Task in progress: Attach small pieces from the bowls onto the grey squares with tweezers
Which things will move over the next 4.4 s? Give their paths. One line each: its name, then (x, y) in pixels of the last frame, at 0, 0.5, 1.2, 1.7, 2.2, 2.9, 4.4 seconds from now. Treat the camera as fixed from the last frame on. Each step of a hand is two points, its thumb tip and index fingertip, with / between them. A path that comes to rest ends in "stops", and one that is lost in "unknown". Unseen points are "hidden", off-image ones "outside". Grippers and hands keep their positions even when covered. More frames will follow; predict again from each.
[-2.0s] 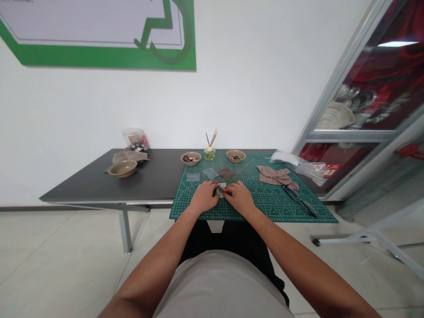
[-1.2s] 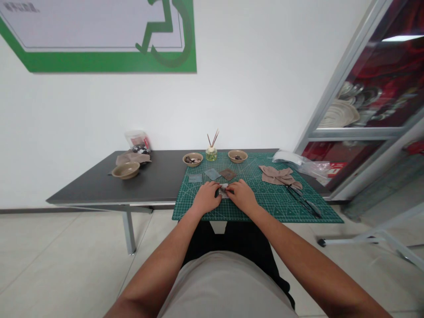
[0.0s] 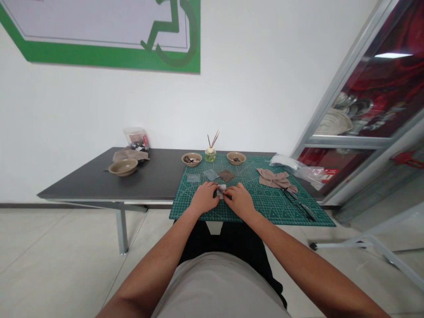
small grey sandpaper sheet: (221, 190) (221, 190) (221, 188) (221, 190) (224, 190) (229, 182) (230, 181)
small dark wooden piece: (215, 193) (215, 192) (215, 192) (213, 188) (207, 184) (210, 183) (214, 183)
dark sanding stick: hidden hidden hidden (228, 188) (232, 182) (236, 182) (236, 180)
left hand: (218, 195)/(221, 188) (218, 195)/(221, 188) (219, 194)/(221, 187) (215, 189)/(217, 189) (212, 185)/(211, 183) (214, 186)/(214, 183) (218, 186)/(218, 183)
right hand: (223, 194)/(223, 195) (222, 193)/(221, 194) (221, 193)/(218, 192) (220, 192)/(221, 183) (227, 186)/(227, 179) (230, 183)/(229, 183) (230, 181)/(228, 179)

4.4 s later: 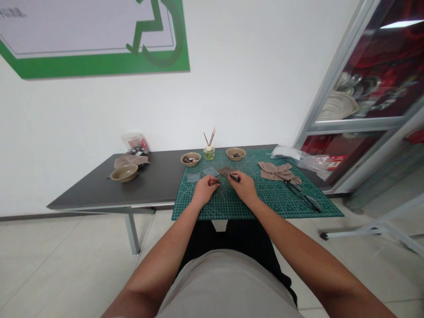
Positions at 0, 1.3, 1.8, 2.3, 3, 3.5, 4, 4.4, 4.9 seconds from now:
small grey sandpaper sheet: (230, 178) (231, 180) (231, 180) (231, 181) (224, 184) (230, 182) (239, 174) (236, 176) (225, 176)
right hand: (229, 178)/(228, 177) (231, 179)/(229, 177) (231, 180)/(230, 178) (231, 180)/(230, 179) (228, 186)/(221, 180) (230, 181)/(226, 177) (238, 174)/(236, 172) (235, 177)/(234, 177) (227, 180)/(221, 175)

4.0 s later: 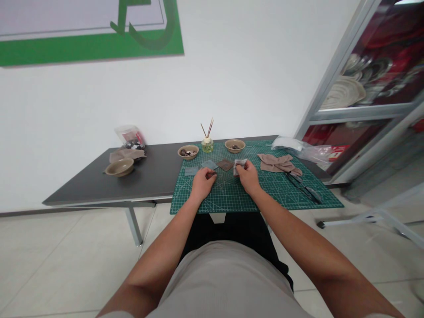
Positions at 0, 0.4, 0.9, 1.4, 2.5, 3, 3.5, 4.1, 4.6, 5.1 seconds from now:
small grey sandpaper sheet: (238, 166) (235, 168) (224, 169) (215, 173) (217, 171) (216, 172) (218, 171) (221, 171) (215, 174) (215, 173)
right hand: (237, 166)/(235, 164) (234, 169)/(234, 169) (226, 172)/(219, 167) (218, 179)/(211, 172) (220, 177)/(214, 170) (219, 178)/(214, 170) (221, 176)/(216, 168) (221, 175)/(218, 168) (220, 178)/(212, 171) (219, 180)/(211, 171)

